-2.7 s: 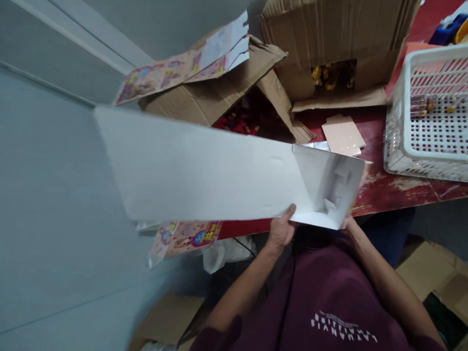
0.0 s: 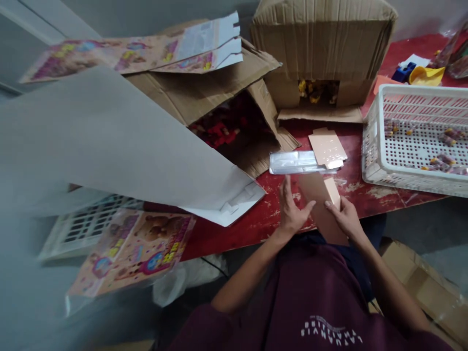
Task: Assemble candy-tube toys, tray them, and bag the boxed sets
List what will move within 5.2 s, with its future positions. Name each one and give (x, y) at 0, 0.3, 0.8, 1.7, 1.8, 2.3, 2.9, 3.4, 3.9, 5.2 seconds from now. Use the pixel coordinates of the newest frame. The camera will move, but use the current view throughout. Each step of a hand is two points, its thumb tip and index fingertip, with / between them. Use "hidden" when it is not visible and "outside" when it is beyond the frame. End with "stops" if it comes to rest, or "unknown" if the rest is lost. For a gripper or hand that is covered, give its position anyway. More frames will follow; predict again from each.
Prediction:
printed display box with tall white back panel: (135, 146) (135, 146) (135, 146) (135, 146) (135, 146) (135, 146) (135, 146) (135, 146) (135, 146) (132, 175)
pink cardboard tray insert: (325, 207) (323, 236) (320, 211) (319, 256) (321, 258) (305, 235) (249, 193) (251, 196) (257, 198) (232, 222)
left hand: (319, 202)/(301, 181) (323, 208)/(320, 191) (302, 195)/(307, 197) (296, 252)/(298, 226) (295, 252)/(301, 228) (271, 245)/(274, 222) (220, 215)/(214, 204) (222, 210)/(219, 199) (232, 207)/(225, 197) (256, 185)/(252, 175)
right hand: (324, 205)/(325, 206) (317, 219)/(316, 218) (339, 207)/(357, 194) (344, 245)/(341, 239) (345, 249)/(340, 242) (321, 232)/(317, 211) (258, 185)/(246, 179) (255, 186)/(252, 181) unknown

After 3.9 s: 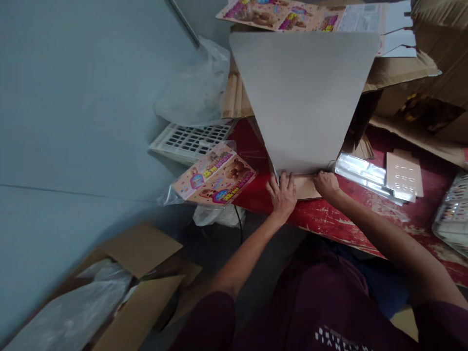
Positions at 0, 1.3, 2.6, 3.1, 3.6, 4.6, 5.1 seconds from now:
printed display box with tall white back panel: (304, 117) (275, 128) (251, 132) stops
pink cardboard tray insert: (305, 186) (273, 195) stops
red popsicle-shaped toy: hidden hidden hidden hidden (335, 153) (402, 221) (400, 225)
red popsicle-shaped toy: hidden hidden hidden hidden (333, 149) (356, 163) (356, 163)
clear candy tube with yellow cap: hidden hidden hidden hidden (421, 238) (427, 255) (417, 257)
left hand: (295, 187)/(293, 174) (327, 180)/(325, 168) unknown

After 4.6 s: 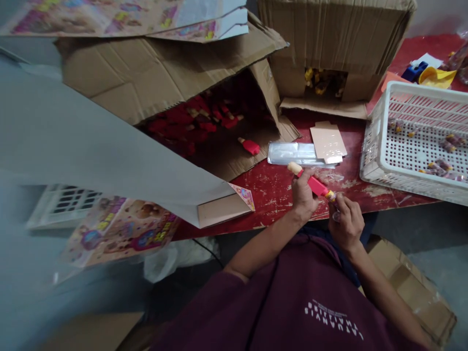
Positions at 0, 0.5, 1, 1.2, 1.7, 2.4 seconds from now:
red popsicle-shaped toy: (250, 146) (250, 146) (250, 146) (250, 146) (271, 152) (293, 158)
clear candy tube with yellow cap: (335, 201) (334, 206) (326, 206) (323, 207) (328, 193) (328, 193)
right hand: (332, 206)/(334, 195) (328, 205)/(327, 201) (329, 203)/(324, 208) (318, 210)/(323, 205) (325, 195)/(327, 193) (349, 191)/(343, 190)

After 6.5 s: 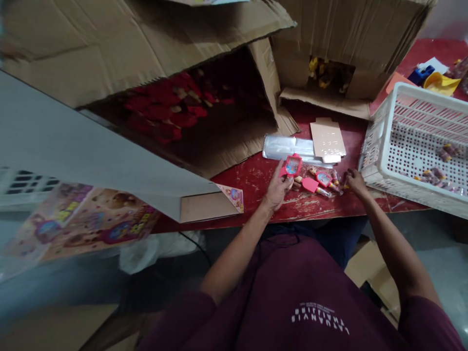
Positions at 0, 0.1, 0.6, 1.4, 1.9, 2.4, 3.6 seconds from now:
red popsicle-shaped toy: (293, 166) (294, 173) (298, 192) (314, 211) (310, 238) (309, 256) (310, 255)
clear candy tube with yellow cap: (347, 179) (346, 182) (344, 187) (340, 205) (334, 239) (331, 257) (327, 253)
left hand: (294, 178)/(288, 161) (296, 188)/(287, 166) (306, 190)/(303, 186) (325, 223)/(325, 208) (321, 253)/(319, 243) (317, 268)/(318, 258) (310, 262)/(313, 255)
right hand: (346, 173)/(344, 173) (345, 176)/(345, 174) (334, 168)/(335, 164) (337, 214)/(337, 199) (327, 246)/(328, 237) (324, 261)/(324, 253) (320, 251)/(323, 256)

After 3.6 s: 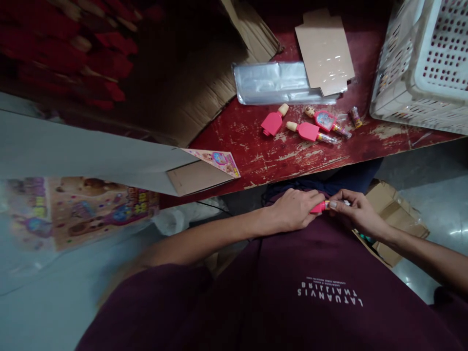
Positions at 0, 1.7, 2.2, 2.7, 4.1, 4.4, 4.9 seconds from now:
red popsicle-shaped toy: (317, 207) (315, 190) (287, 148) (282, 138) stops
red popsicle-shaped toy: (273, 123) (273, 123) (273, 123) (275, 117) (297, 139) stops
clear candy tube with yellow cap: (336, 205) (329, 192) (307, 152) (305, 148) hidden hidden hidden
left hand: (318, 214)/(321, 206) (317, 196)/(314, 187) (297, 156)/(298, 145) (280, 117)/(274, 105) (290, 105)/(292, 122) (290, 108)/(290, 126) (285, 101)/(287, 123)
right hand: (328, 205)/(332, 208) (321, 191)/(321, 192) unknown

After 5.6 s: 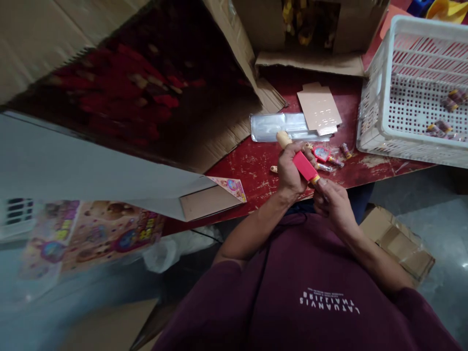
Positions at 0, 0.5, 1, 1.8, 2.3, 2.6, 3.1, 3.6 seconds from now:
red popsicle-shaped toy: (303, 165) (301, 170) (301, 185) (259, 177) (211, 184) (205, 177) stops
clear candy tube with yellow cap: (317, 183) (315, 186) (310, 208) (245, 188) hidden hidden hidden hidden
left hand: (300, 137)/(301, 152) (296, 142)/(299, 158) (308, 165)/(313, 160) (264, 175)/(251, 165) unknown
right hand: (319, 177)/(315, 189) (314, 184)/(314, 193) (306, 187)/(301, 173) (266, 186)/(263, 169) (223, 182)/(209, 180) (214, 181)/(207, 176) (308, 162)/(305, 151) (287, 169)/(286, 153)

